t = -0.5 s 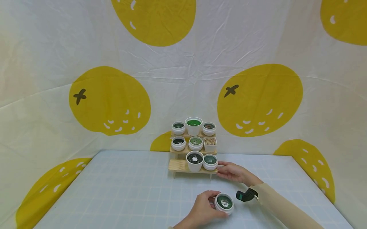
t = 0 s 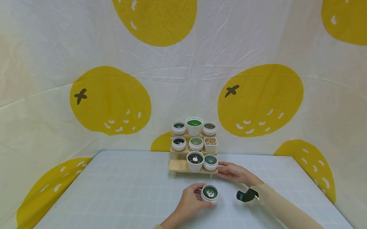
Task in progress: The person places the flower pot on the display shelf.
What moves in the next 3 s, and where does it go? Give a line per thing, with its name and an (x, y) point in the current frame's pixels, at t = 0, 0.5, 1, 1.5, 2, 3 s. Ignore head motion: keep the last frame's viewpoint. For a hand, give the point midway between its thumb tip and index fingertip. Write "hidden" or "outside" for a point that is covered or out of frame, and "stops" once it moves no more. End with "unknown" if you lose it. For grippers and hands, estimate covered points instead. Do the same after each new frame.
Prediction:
small round white flower pot with dark green top: (210, 194) (194, 189) (182, 185) (174, 175) (175, 165) (178, 162)
left hand: (210, 197) (194, 192) (182, 188) (174, 177) (174, 167) (176, 163)

